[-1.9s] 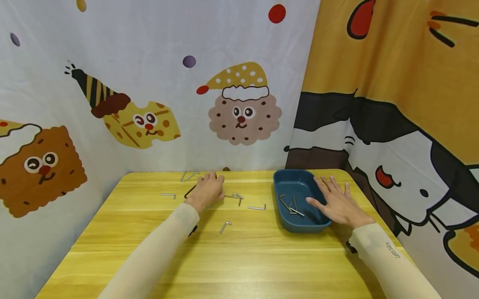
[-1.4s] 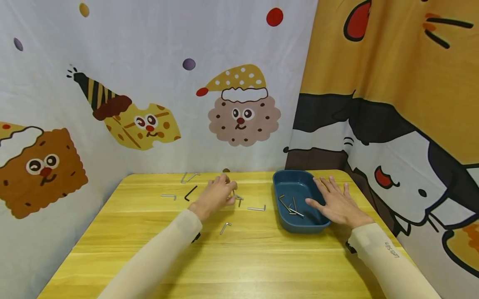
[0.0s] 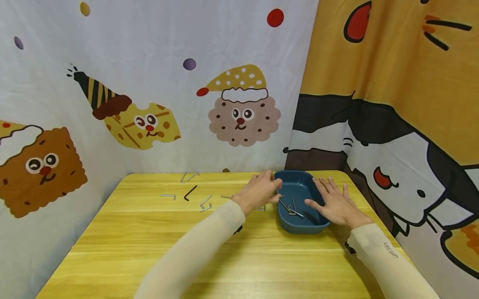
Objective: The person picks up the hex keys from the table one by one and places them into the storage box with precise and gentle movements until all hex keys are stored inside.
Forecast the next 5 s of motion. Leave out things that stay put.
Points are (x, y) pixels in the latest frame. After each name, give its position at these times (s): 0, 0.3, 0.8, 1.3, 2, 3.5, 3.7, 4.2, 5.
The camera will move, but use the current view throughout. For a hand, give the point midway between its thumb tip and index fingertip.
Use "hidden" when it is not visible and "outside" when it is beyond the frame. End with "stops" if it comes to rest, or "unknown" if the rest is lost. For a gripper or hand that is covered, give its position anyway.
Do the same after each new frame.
silver hex key: (276, 193) hidden hidden hidden (293, 196) stops
left hand: (282, 193) (289, 194) (300, 193) (303, 191) (275, 189) (188, 187) (187, 188) (184, 191) (182, 191)

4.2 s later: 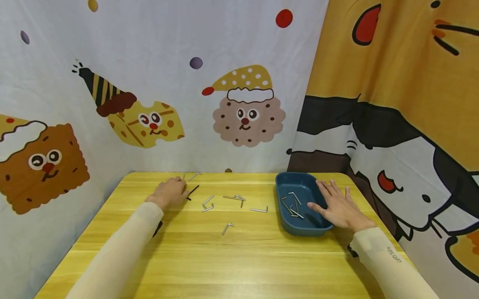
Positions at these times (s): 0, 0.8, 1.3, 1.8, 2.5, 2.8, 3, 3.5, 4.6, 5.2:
silver hex key: (184, 177) hidden hidden hidden hidden hidden hidden hidden (203, 188) (223, 189)
left hand: (187, 190) (185, 190) (181, 191) (180, 191) (183, 191) (183, 190) (182, 189) (185, 186) (207, 187) (228, 190)

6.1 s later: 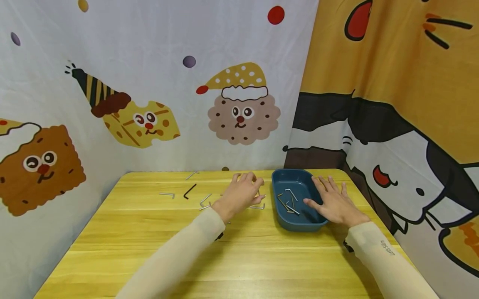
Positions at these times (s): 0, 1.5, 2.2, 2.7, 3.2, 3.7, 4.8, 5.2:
silver hex key: (258, 192) hidden (298, 204) stops
left hand: (264, 191) (302, 195) (302, 193) (284, 190) (262, 188) (258, 205) (258, 210) (257, 212)

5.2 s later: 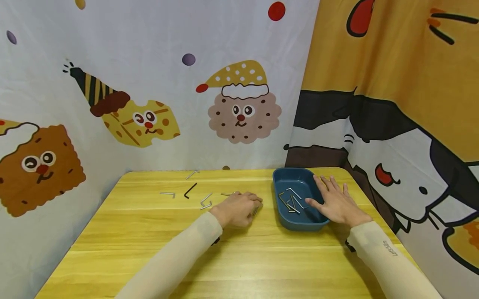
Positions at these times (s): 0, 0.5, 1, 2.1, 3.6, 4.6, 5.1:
silver hex key: (257, 208) (259, 210) (260, 212) (260, 211) (268, 196) hidden hidden
left hand: (258, 211) (261, 213) (263, 211) (262, 212) (271, 194) (290, 192) (298, 191)

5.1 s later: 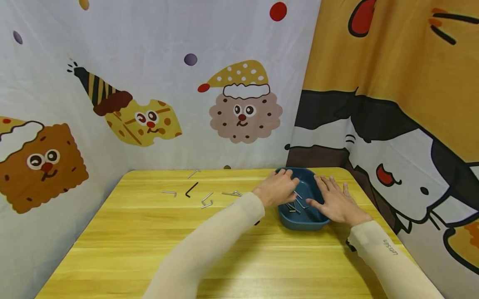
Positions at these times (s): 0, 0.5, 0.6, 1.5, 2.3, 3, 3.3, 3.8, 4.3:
left hand: (298, 190) (305, 192) (305, 192) (289, 194) (252, 197) (222, 201) (214, 204) (211, 207) (211, 208)

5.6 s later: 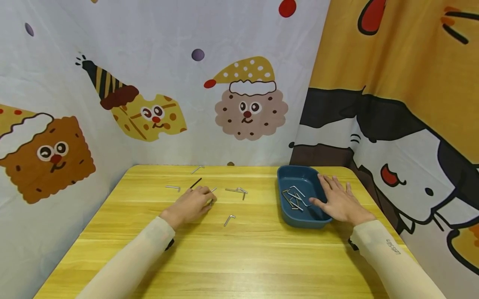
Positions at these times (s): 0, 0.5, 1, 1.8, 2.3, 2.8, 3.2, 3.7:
silver hex key: (210, 202) (211, 202) (213, 201) (222, 198) (231, 198) (242, 197) (254, 194) (272, 193)
left hand: (214, 205) (215, 204) (216, 203) (227, 199) (234, 198) (246, 197) (259, 194) (276, 193)

